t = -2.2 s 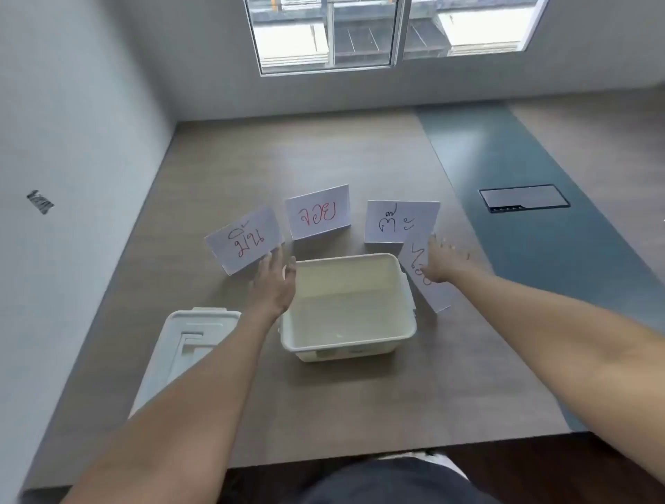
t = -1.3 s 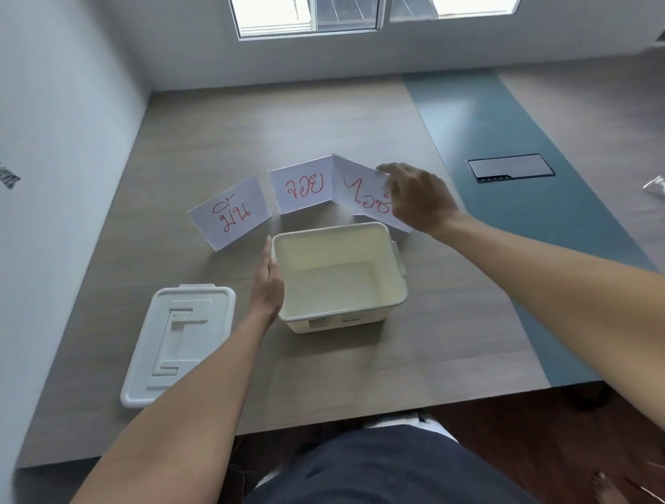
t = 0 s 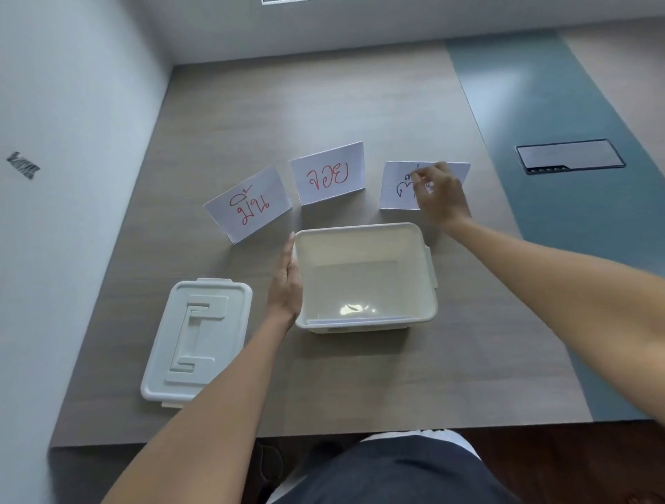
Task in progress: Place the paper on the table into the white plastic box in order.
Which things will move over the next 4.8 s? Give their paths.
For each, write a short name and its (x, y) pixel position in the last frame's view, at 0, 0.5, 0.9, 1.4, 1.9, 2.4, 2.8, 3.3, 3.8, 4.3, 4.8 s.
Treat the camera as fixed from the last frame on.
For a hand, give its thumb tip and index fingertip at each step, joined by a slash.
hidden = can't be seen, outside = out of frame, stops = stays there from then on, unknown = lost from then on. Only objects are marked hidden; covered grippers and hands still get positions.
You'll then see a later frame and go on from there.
white card with black Thai text ต๊ะ: (418, 186) (419, 190) (394, 182) (358, 226) (357, 311) (365, 314) (365, 314) (365, 314) (365, 314) hidden hidden
white card with red Thai text จอย: (328, 174) (328, 174) (328, 174) (328, 174) (328, 174) (328, 174) (323, 174) (340, 171) (366, 210) (354, 309) (364, 310)
left hand: (291, 259)/(293, 234) (291, 257)/(294, 231) (292, 258)/(293, 234) (293, 259)/(294, 235) (292, 259)/(295, 235) (293, 258)/(294, 235) (293, 259)/(294, 235) (293, 258)/(294, 235) (293, 257)/(294, 234) (293, 259)/(293, 236) (263, 218)/(269, 215)
right hand: (417, 177)/(413, 179) (449, 180)/(436, 173) (423, 166)/(416, 164) (393, 222)/(386, 217) (382, 308)/(373, 305) (348, 196)/(347, 197) (342, 175)/(329, 150) (365, 153)/(346, 147) (394, 186)/(375, 178) (376, 304)/(363, 299) (428, 253)/(421, 230)

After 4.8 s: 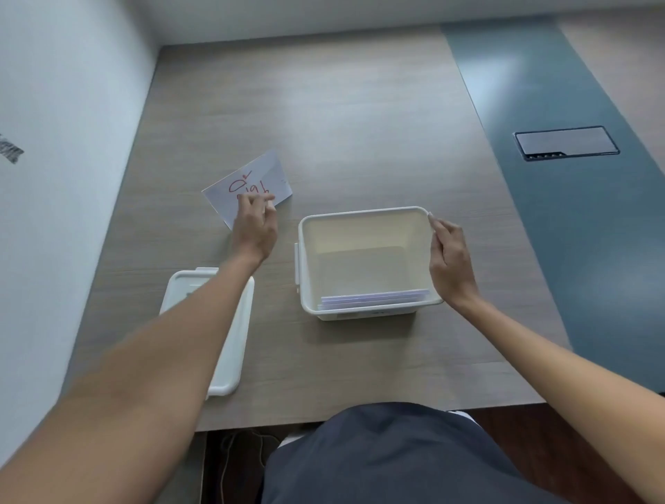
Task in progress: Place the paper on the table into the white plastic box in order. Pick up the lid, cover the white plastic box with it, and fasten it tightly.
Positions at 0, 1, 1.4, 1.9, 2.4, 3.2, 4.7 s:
white card with red Thai text มิ้น: (247, 188) (280, 176) (324, 151) (367, 263) (370, 289) stops
white plastic lid with handle: (220, 335) (220, 335) (220, 335) (220, 335) (220, 335) (220, 335) (197, 280)
left hand: (268, 204)/(273, 201) (262, 161)/(268, 161) (309, 129)/(317, 125) (361, 245)/(368, 240) (381, 260)/(375, 262) (170, 299)/(122, 283) (132, 328)/(134, 328)
right hand: (437, 238)/(429, 215) (438, 234)/(430, 220) (439, 233)/(429, 220) (438, 235)/(429, 220) (431, 231)/(433, 210) (225, 253)/(220, 220) (238, 221)/(251, 226)

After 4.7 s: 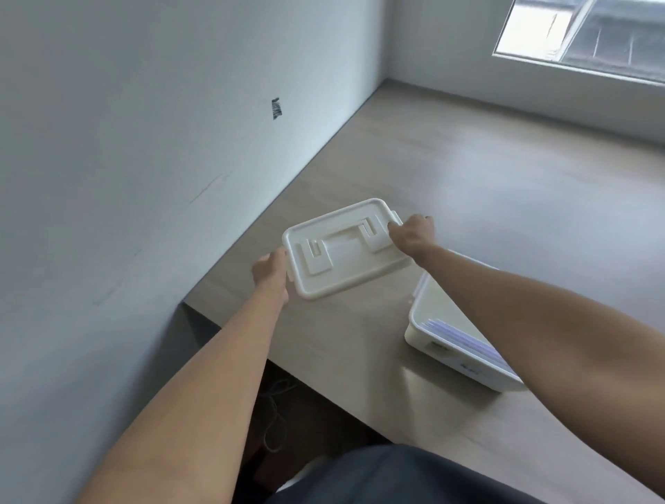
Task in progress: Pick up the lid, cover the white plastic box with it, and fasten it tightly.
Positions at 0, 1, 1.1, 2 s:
white plastic lid with handle: (345, 248) (496, 311) (495, 311) (491, 313)
left hand: (289, 255)/(291, 255) (427, 278)/(424, 259) (427, 279)/(426, 261) (444, 283)/(411, 272)
right hand: (394, 223)/(399, 232) (568, 332)/(571, 351) (568, 334)/(571, 353) (552, 328)/(559, 350)

